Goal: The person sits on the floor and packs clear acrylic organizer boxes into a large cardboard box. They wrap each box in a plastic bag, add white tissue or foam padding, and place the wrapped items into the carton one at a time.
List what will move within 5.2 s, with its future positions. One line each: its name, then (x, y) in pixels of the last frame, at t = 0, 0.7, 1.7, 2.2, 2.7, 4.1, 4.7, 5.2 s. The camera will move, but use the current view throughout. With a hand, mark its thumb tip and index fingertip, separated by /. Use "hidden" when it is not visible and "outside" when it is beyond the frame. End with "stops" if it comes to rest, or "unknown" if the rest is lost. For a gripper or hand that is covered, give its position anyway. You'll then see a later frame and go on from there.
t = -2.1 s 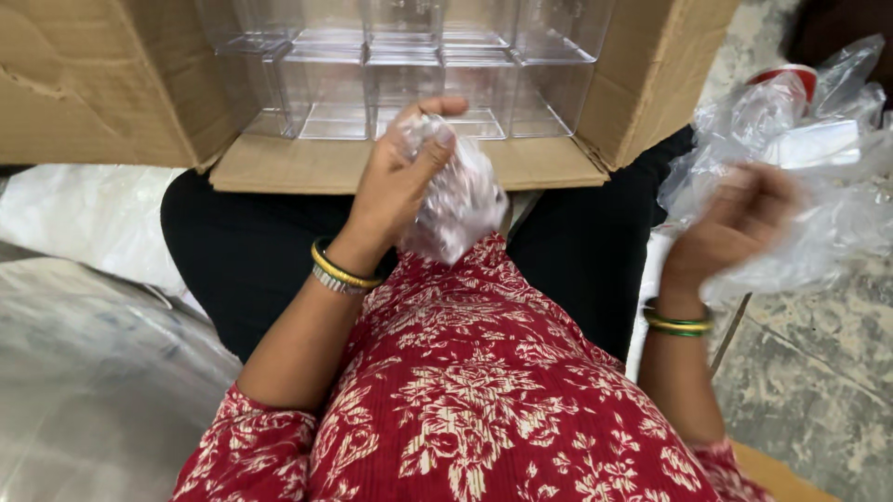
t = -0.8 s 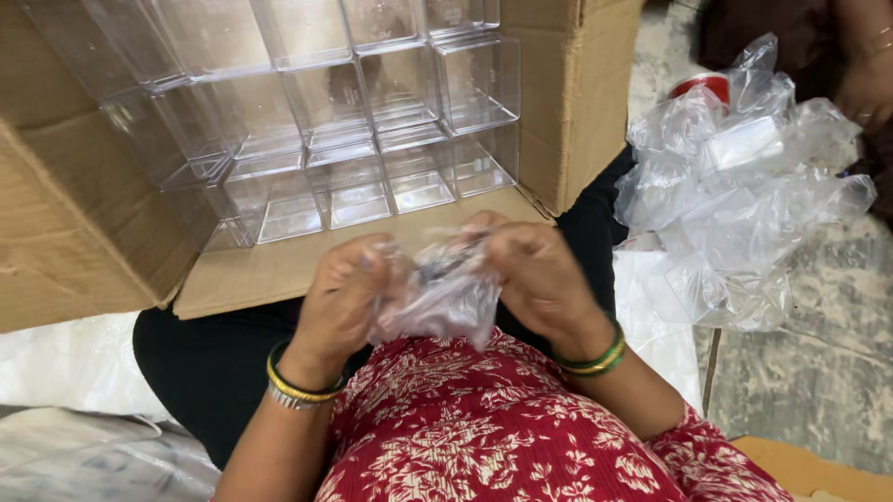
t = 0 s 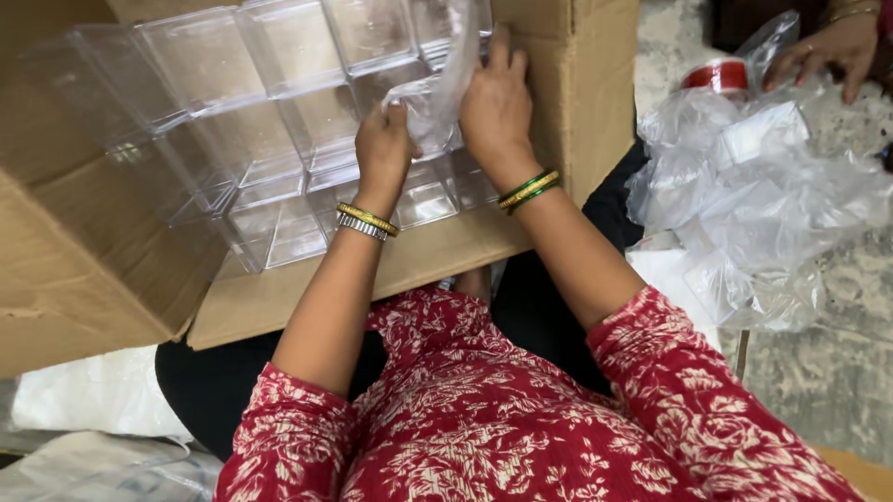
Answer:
clear plastic bag: (440, 91) (352, 267) (632, 289) hidden hidden hidden hidden hidden
clear acrylic box: (467, 77) (410, 250) (636, 291) hidden hidden hidden hidden hidden
left hand: (399, 99)/(405, 110) (400, 224)/(408, 204) (436, 231)/(428, 227) (427, 237)/(423, 236) (425, 243)/(426, 240) (443, 239)/(438, 236) (445, 242)/(436, 241) (450, 243)/(442, 239)
right hand: (476, 89)/(471, 46) (496, 235)/(476, 185) (662, 291)/(657, 278) unknown

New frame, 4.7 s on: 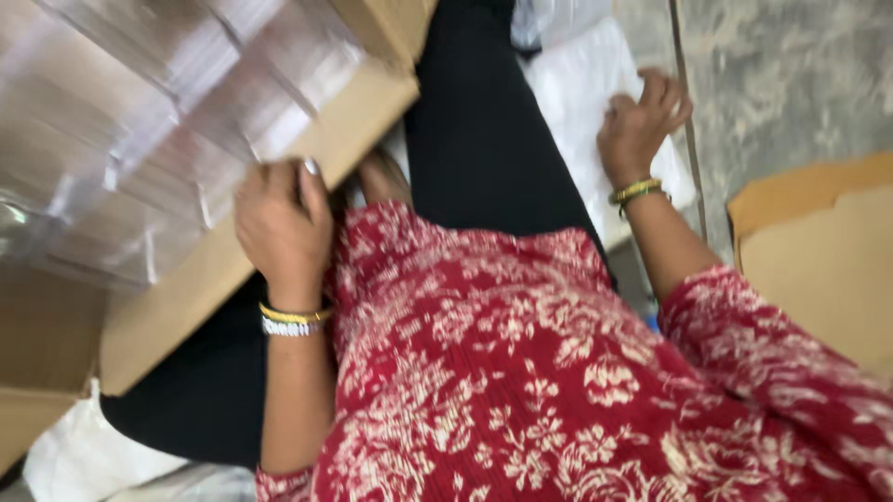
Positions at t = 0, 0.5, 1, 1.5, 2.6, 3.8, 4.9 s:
bundle of thin plastic bags: (607, 125) (607, 125) (596, 120) (685, 41) (251, 202) (282, 223) (259, 246)
left hand: (310, 166)/(302, 170) (320, 164)/(312, 164) (322, 162)/(314, 164) (311, 165)/(301, 162) (267, 211)/(241, 175) (292, 191)/(304, 167) (216, 197)/(161, 158)
right hand: (613, 117)/(610, 115) (595, 128)/(586, 120) (589, 123)/(606, 105) (702, 52)/(745, 18) (281, 137)/(292, 118) (260, 191)/(284, 181) (346, 270)/(328, 252)

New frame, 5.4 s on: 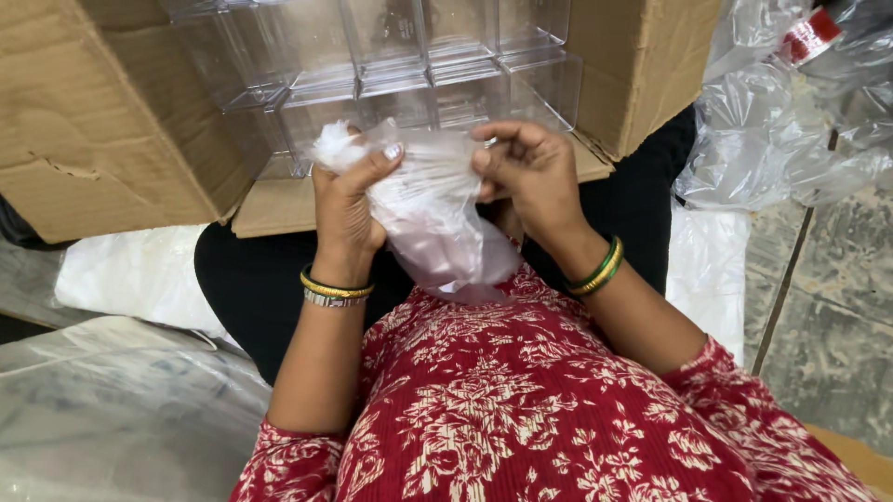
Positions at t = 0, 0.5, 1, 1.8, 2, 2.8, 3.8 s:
bundle of thin plastic bags: (426, 209) (440, 238) (426, 222) (433, 236) (440, 238) (422, 249) (376, 231)
clear plastic bag: hidden (489, 194) (468, 173) (492, 207) (538, 243) (745, 178) (695, 115)
clear acrylic box: hidden (541, 96) (522, 104) (512, 182) (538, 231) (743, 183) (695, 115)
left hand: (396, 156)/(376, 133) (430, 175)/(442, 177) (419, 125)/(406, 136) (457, 157)/(465, 160) (472, 151)/(473, 172) (435, 192)/(435, 171) (379, 179)/(366, 166)
right hand: (473, 154)/(473, 137) (551, 121)/(536, 128) (501, 100)/(490, 59) (556, 134)/(534, 104) (558, 173)/(517, 164) (767, 184)/(753, 185) (460, 182)/(463, 168)

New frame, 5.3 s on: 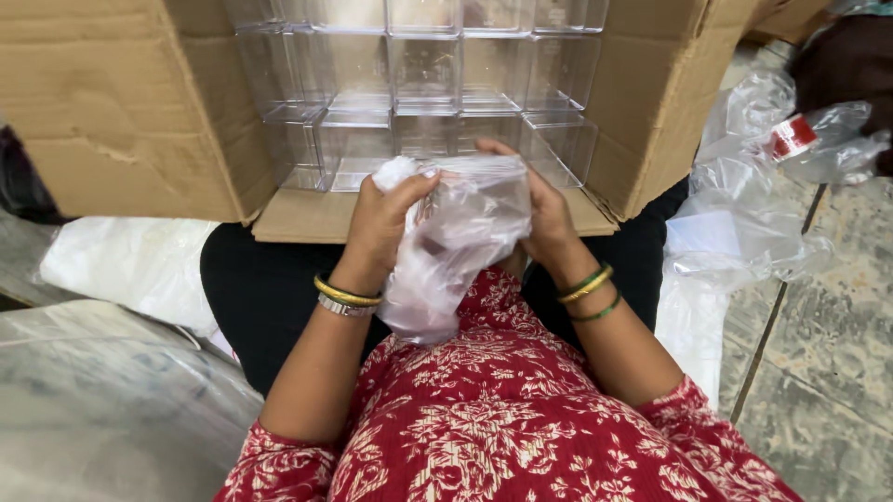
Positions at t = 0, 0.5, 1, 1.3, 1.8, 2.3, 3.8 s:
bundle of thin plastic bags: (416, 265) (437, 258) (430, 255) (431, 254) (453, 267) (406, 255) (398, 257)
clear plastic bag: (472, 223) (526, 320) (783, 277) (758, 261) stops
clear acrylic box: (481, 195) (533, 313) (784, 281) (757, 266) stops
clear plastic bag: hidden hidden hidden hidden hidden (442, 243) (434, 196)
left hand: (431, 177)/(437, 174) (491, 195)/(483, 205) (415, 178)/(439, 174) (421, 196)/(418, 170) (475, 220)/(467, 200) (401, 191)/(393, 182) (388, 173)/(390, 170)
right hand: (518, 167)/(488, 145) (573, 264)/(529, 238) (798, 308)/(825, 300) (768, 298)/(786, 297) (553, 223)/(556, 186) (466, 218)/(462, 197) (472, 146)/(466, 111)

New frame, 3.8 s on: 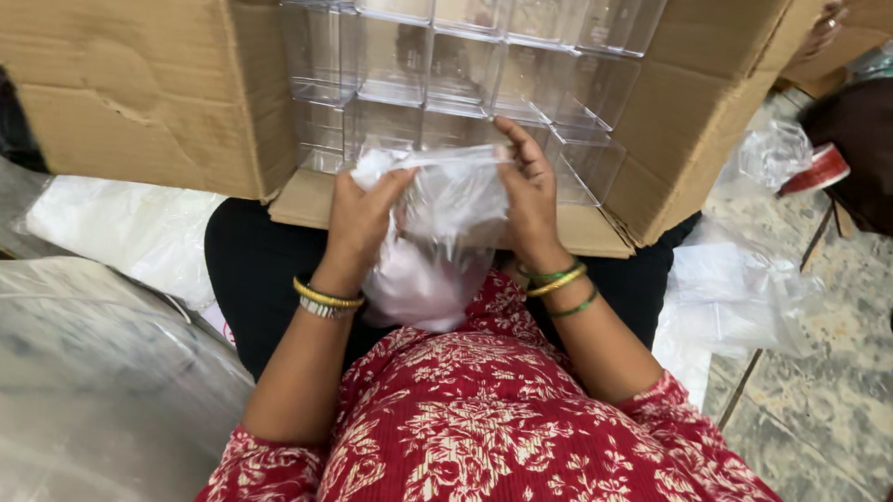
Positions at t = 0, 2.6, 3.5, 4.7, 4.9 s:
bundle of thin plastic bags: (407, 258) (481, 272) (446, 287) (421, 256) (425, 242)
clear plastic bag: (453, 202) (748, 312) stops
clear acrylic box: (458, 188) (762, 326) stops
clear plastic bag: hidden hidden (478, 286) (500, 266) (475, 223)
left hand: (409, 172)/(411, 170) (491, 234)/(507, 229) (456, 230)/(441, 197) (436, 187)/(430, 177) (444, 150)/(432, 162)

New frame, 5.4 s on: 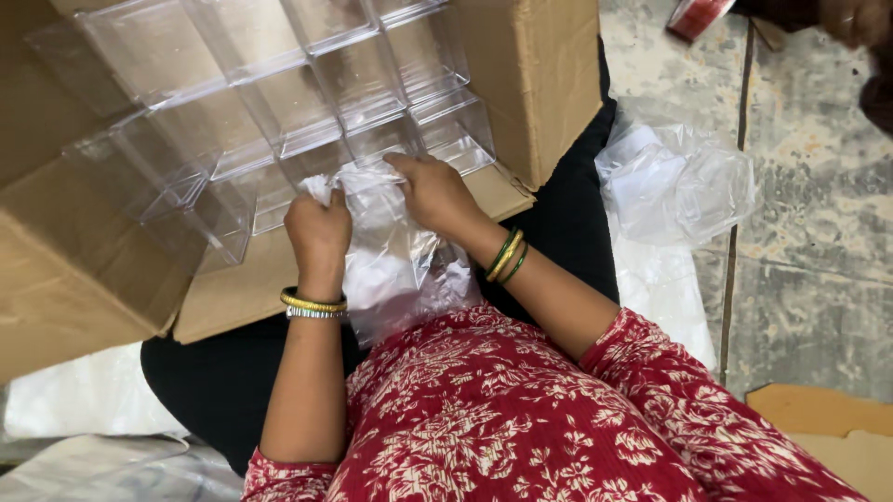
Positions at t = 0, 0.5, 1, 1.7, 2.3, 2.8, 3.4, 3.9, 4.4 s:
bundle of thin plastic bags: (366, 272) (390, 264) (391, 268) (411, 302) (420, 305) (419, 313) (419, 277) (409, 269) (427, 263)
clear plastic bag: (398, 244) (431, 224) (428, 231) (376, 224) (377, 225) (426, 234) (531, 227) (595, 200) (597, 203)
clear acrylic box: (388, 160) (398, 188) (396, 210) (394, 213) (397, 220) (425, 232) (523, 241) (584, 220) (585, 220)
left hand: (342, 184)/(331, 207) (363, 177)/(368, 173) (361, 176)/(359, 171) (371, 218)/(384, 201) (390, 233)/(384, 209) (392, 224)/(402, 205) (432, 207)/(422, 208) (400, 220)/(401, 195) (430, 229)/(419, 206)
right hand: (406, 181)/(391, 157) (451, 142)/(438, 120) (442, 158)/(428, 140) (435, 195)/(417, 148) (433, 184)/(423, 163) (470, 175)/(439, 143) (527, 199)/(516, 145) (545, 204)/(541, 147) (551, 202)/(554, 142)

